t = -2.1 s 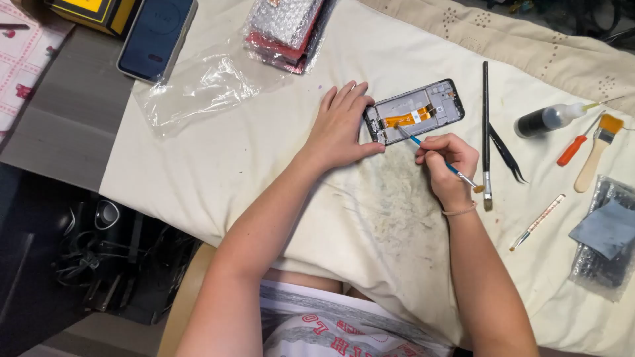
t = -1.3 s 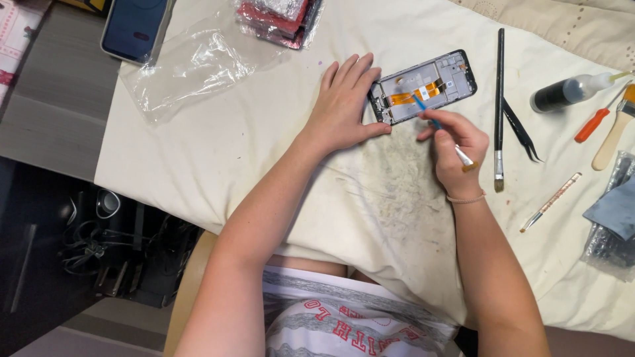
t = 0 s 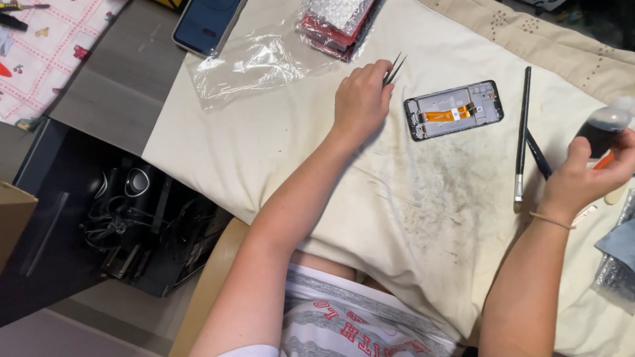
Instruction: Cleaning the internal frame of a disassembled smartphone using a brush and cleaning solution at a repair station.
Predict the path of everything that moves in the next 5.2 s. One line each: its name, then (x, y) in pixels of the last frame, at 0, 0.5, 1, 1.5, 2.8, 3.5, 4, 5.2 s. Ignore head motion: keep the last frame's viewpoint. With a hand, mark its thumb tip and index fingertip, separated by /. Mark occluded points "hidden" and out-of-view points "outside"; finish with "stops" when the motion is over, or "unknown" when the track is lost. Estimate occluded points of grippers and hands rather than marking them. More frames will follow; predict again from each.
blue double-ended brush: (626, 175) (608, 176) stops
squeeze bottle of dark liquid: (604, 129) (484, 129) (471, 133) (482, 132) (512, 134) (524, 148) (509, 149) (466, 151)
left hand: (388, 87)/(388, 74) (421, 148)/(416, 89) (421, 144)/(417, 88) (420, 144)/(418, 88) (424, 145)/(416, 90) (420, 144)/(418, 87) (421, 144)/(414, 86) (415, 142)/(408, 99)
right hand: (586, 143)/(619, 130) (477, 135)/(492, 118) (465, 137)/(475, 121) (476, 137)/(485, 125) (506, 135)/(523, 124) (521, 153)/(526, 142) (507, 156)/(510, 140) (462, 158)/(469, 139)

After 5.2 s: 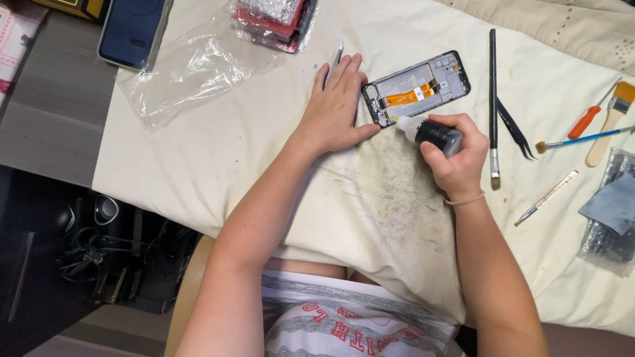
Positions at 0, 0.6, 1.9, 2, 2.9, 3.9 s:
squeeze bottle of dark liquid: (432, 134) (420, 124) (493, 103) (492, 103) (504, 110) (504, 116)
right hand: (428, 142)/(433, 121) (412, 132)/(424, 108) (487, 105)/(500, 94) (485, 108)/(498, 92) (502, 113)/(509, 101) (500, 123)/(503, 110)

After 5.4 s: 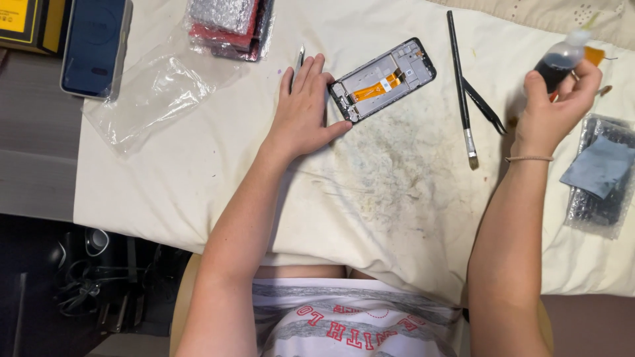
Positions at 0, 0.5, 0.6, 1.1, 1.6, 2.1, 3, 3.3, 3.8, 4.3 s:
blue double-ended brush: (598, 93) (598, 93) (598, 93) (598, 93) (598, 93) (598, 93) (588, 99) (585, 101) (386, 114) (363, 126)
squeeze bottle of dark liquid: (561, 62) (528, 72) (528, 73) (527, 67) (535, 57) (536, 56) (532, 60) stops
right hand: (534, 73)/(565, 62) (507, 84)/(535, 75) (501, 84)/(539, 71) (506, 82)/(538, 72) (510, 70)/(542, 70) (505, 74)/(543, 65) (574, 104)/(613, 95) (566, 85)/(583, 94) (389, 122)/(385, 100) (379, 134)/(369, 127)

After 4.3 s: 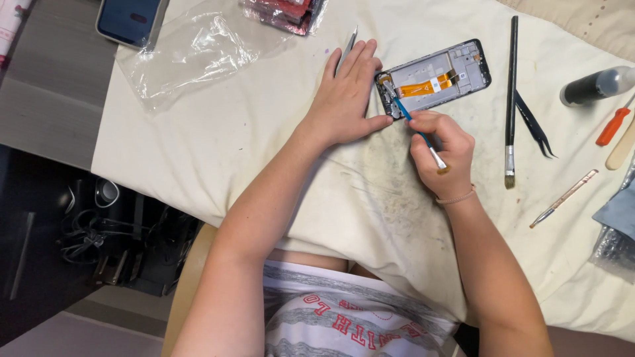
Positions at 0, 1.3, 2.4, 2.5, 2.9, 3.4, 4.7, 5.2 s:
blue double-ended brush: (414, 126) (422, 119) (420, 122) (422, 119) (418, 110) (424, 105) (434, 113) (426, 110)
left hand: (391, 121)/(379, 69) (390, 121)/(378, 76) (377, 78)/(376, 50) (359, 56)/(358, 39) (400, 119)/(375, 71) (391, 117)/(376, 64) (393, 118)/(378, 63) (393, 118)/(381, 64)
right hand: (422, 136)/(413, 127) (430, 122)/(426, 119) (425, 127)/(414, 111) (415, 119)/(415, 111) (410, 100)/(416, 100) (412, 96)/(406, 83) (422, 102)/(417, 101) (412, 97)/(399, 86)

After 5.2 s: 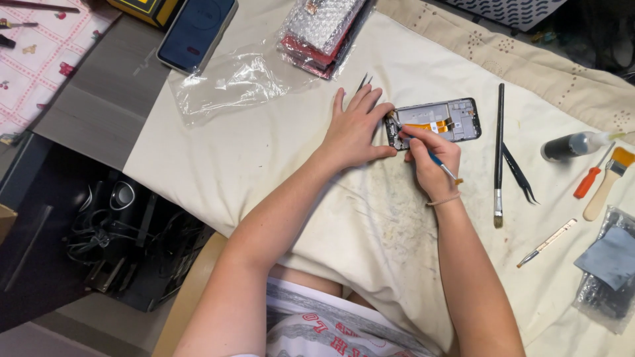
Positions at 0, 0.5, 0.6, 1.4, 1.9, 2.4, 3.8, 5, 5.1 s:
blue double-ended brush: (426, 150) (424, 149) (426, 149) (436, 153) (439, 155) (441, 163) (451, 164) (442, 154) (442, 154)
right hand: (414, 138)/(404, 129) (411, 138)/(404, 129) (416, 140)/(407, 130) (424, 148)/(412, 140) (429, 152)/(415, 150) (430, 160)/(420, 160) (440, 157)/(438, 168) (435, 148)/(422, 144) (433, 144)/(424, 136)

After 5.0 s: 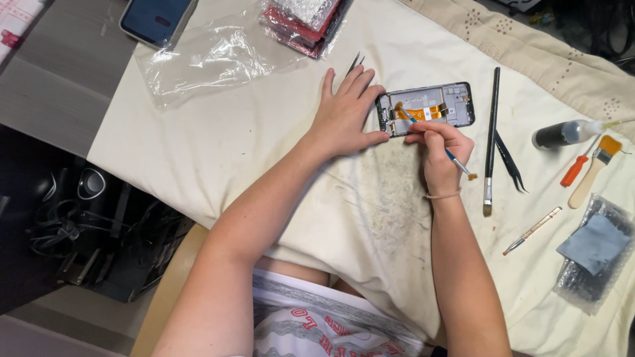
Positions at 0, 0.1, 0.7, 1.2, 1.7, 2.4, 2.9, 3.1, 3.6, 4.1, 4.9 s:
blue double-ended brush: (435, 141) (435, 141) (429, 139) (419, 137) (430, 141) (437, 147) (436, 154) (440, 156) (448, 159) (450, 155) (431, 132)
right hand: (428, 134)/(414, 130) (427, 130)/(417, 122) (430, 141)/(421, 131) (418, 138)/(411, 130) (430, 141)/(423, 135) (438, 146)/(430, 141) (439, 154)/(426, 150) (442, 156)/(430, 152) (451, 160)/(436, 154) (456, 155)/(440, 150) (432, 134)/(425, 128)

